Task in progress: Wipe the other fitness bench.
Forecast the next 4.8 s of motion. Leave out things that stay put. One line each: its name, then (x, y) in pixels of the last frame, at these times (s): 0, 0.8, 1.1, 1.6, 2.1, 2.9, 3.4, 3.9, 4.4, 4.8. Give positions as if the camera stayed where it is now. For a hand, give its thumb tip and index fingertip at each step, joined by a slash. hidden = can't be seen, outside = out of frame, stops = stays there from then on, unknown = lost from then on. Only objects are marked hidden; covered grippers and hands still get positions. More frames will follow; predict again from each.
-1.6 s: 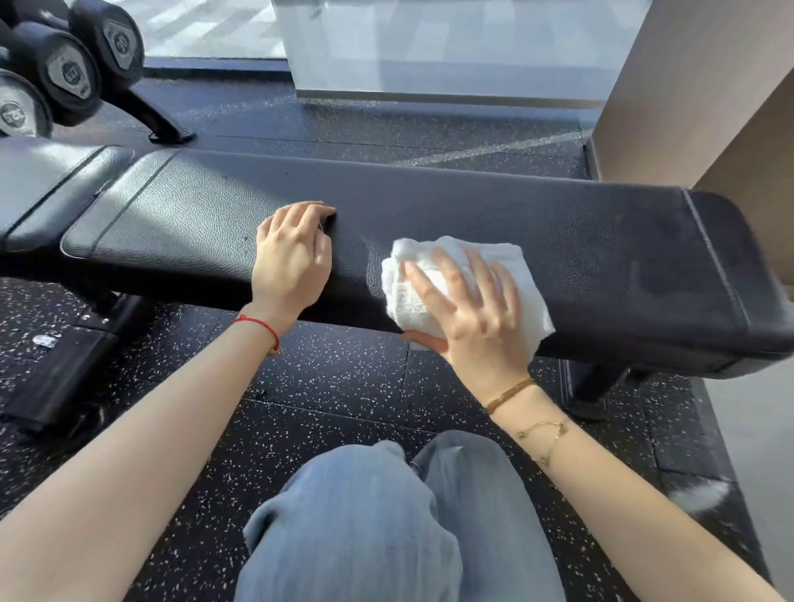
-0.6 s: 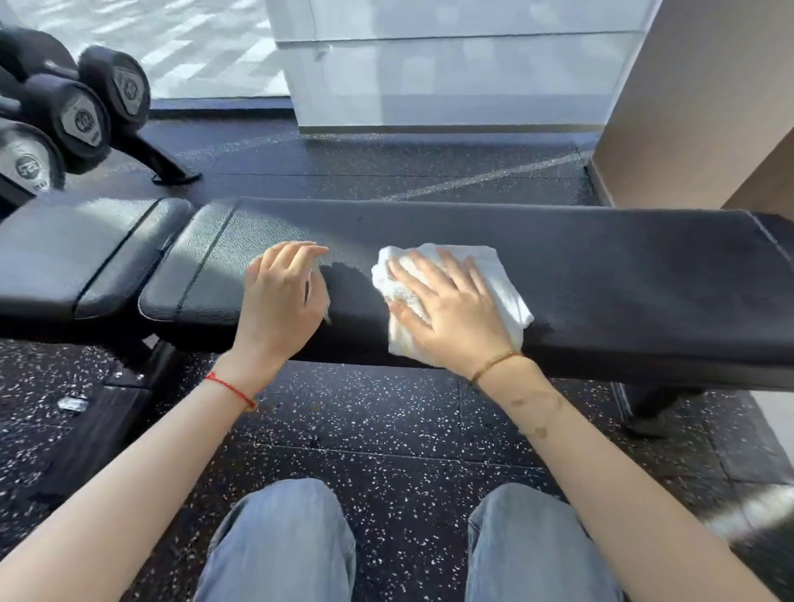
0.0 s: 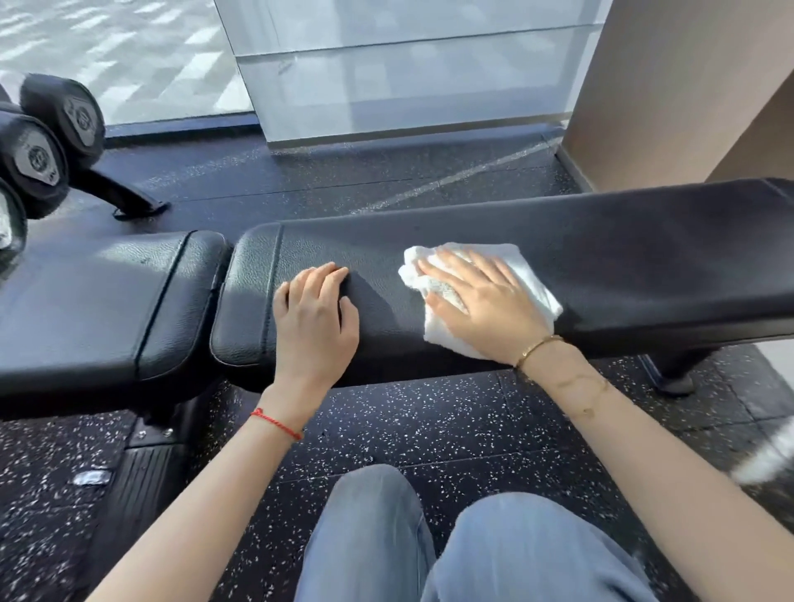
white towel: (479, 295) (433, 234) (464, 252) (480, 259) (489, 302) (409, 341) (418, 334) (500, 279) (405, 227) (442, 222)
left hand: (343, 299)/(340, 273) (342, 300)/(335, 274) (341, 301)/(335, 273) (341, 300)/(333, 274) (342, 300)/(336, 273) (300, 304)/(314, 285) (303, 306)/(316, 285) (316, 276)/(318, 261) (321, 234)/(313, 217) (340, 218)/(339, 216)
right hand: (432, 290)/(423, 256) (386, 228)/(388, 210) (422, 249)/(413, 227) (435, 256)/(423, 235) (446, 307)/(434, 269) (373, 363)/(356, 328) (365, 373)/(370, 310) (448, 273)/(444, 241) (361, 220)/(369, 213) (394, 215)/(403, 225)

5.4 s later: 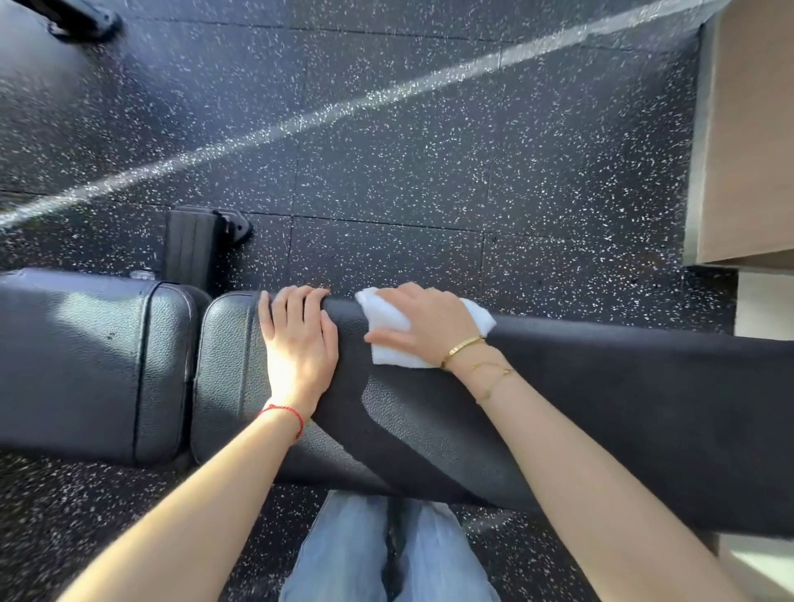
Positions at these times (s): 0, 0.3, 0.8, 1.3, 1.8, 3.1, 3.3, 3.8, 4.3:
white towel: (419, 326) (483, 332) (521, 339) (678, 353) (649, 344) (334, 377) (320, 398) (335, 448) (329, 480)
left hand: (316, 311)/(317, 295) (322, 311)/(318, 294) (359, 315)/(354, 300) (494, 322)/(486, 314) (486, 316)/(478, 312) (221, 386)/(226, 340) (221, 393)/(225, 342) (223, 389)/(225, 344) (220, 393)/(227, 358)
right hand: (364, 336)/(379, 297) (424, 330)/(440, 301) (468, 342)/(476, 309) (623, 341)/(614, 324) (593, 330)/(596, 322) (287, 390)/(288, 329) (268, 401)/(277, 341) (285, 439)/(308, 382) (285, 481)/(294, 439)

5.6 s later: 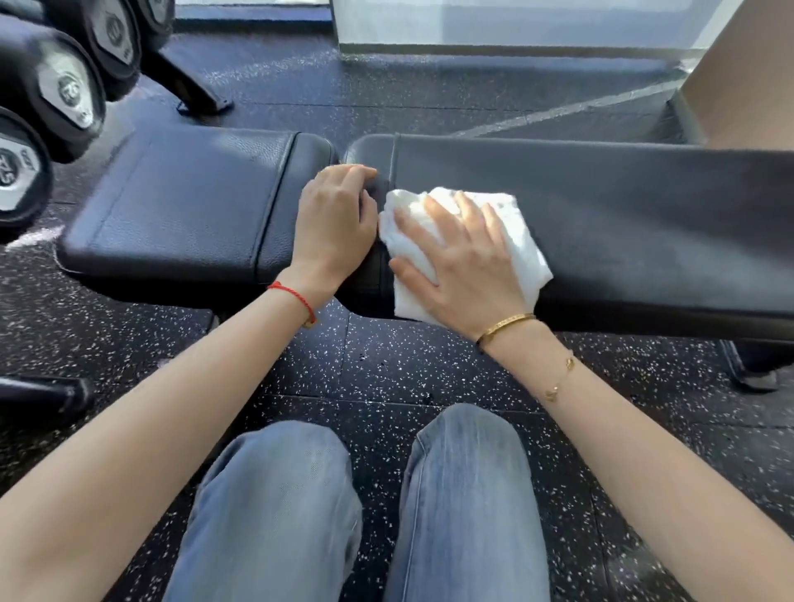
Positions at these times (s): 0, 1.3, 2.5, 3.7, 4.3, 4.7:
white towel: (462, 253) (312, 165) (247, 139) (269, 125) (299, 121) (258, 124)
left hand: (360, 194)/(369, 181) (129, 182)/(137, 156) (130, 174)/(129, 145) (139, 144)/(120, 140) stops
right hand: (398, 258)/(404, 213) (250, 141)/(269, 125) (192, 133)/(206, 112) (221, 119)/(234, 130) (247, 115)/(267, 127) (208, 122)/(220, 115)

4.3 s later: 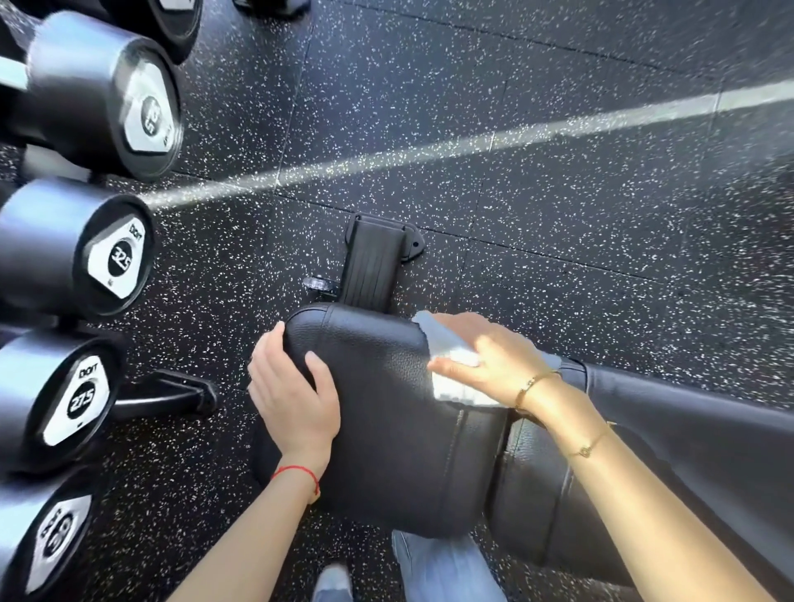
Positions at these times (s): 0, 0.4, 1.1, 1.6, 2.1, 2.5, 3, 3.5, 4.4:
white towel: (481, 360) (437, 362) (411, 456) (386, 498) (399, 508) (429, 523) (441, 513) (449, 468) (413, 519)
left hand: (307, 355)/(279, 328) (306, 354)/(281, 328) (302, 418)/(311, 382) (274, 457)/(289, 433) (274, 457)/(292, 429) (273, 456)/(291, 432) (292, 454)/(296, 426) (303, 444)/(302, 410) (299, 448)/(302, 412)
right hand: (429, 360)/(431, 313) (388, 370)/(385, 312) (361, 473)/(359, 403) (338, 482)/(336, 477) (344, 493)/(359, 480) (372, 512)/(397, 481) (387, 521)/(418, 447) (402, 463)/(415, 413) (366, 520)/(369, 465)

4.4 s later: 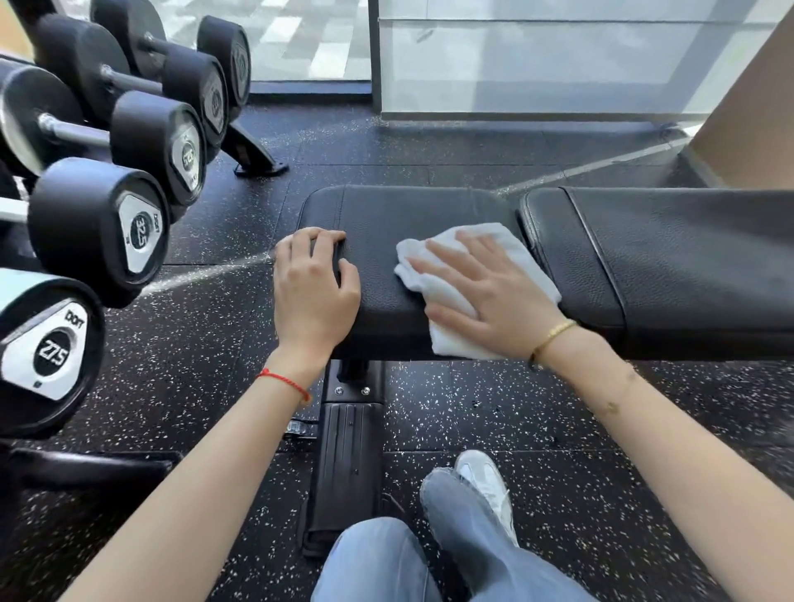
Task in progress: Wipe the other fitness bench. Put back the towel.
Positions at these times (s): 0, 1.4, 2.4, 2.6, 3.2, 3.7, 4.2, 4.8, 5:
white towel: (476, 288) (460, 233) outside hidden hidden hidden hidden hidden hidden
right hand: (428, 303)/(414, 254) (406, 239)/(401, 206) unknown

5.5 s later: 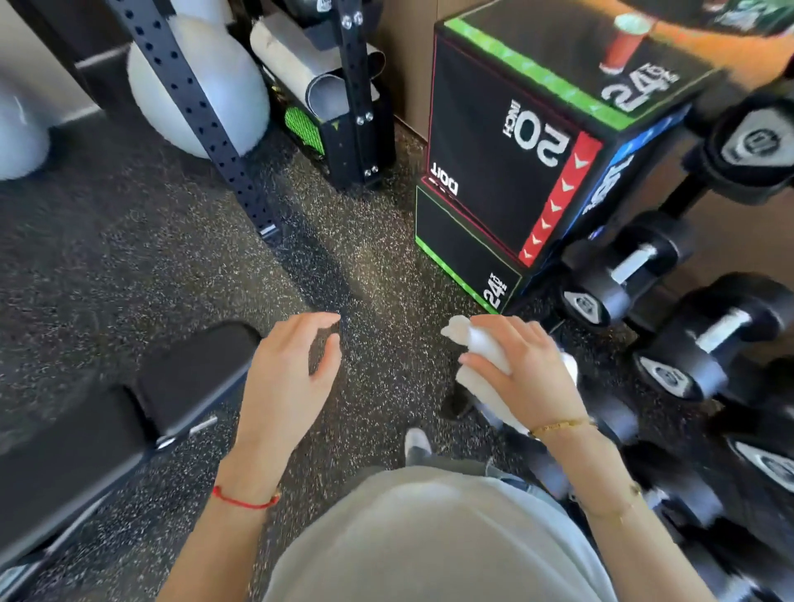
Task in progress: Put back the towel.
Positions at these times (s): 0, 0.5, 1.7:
white towel: (506, 370) (467, 184) (522, 27)
left hand: (331, 339)/(334, 320) (351, 146)/(354, 140) outside
right hand: (465, 352)/(473, 326) (438, 171)/(448, 160) (504, 12)/(518, 21)

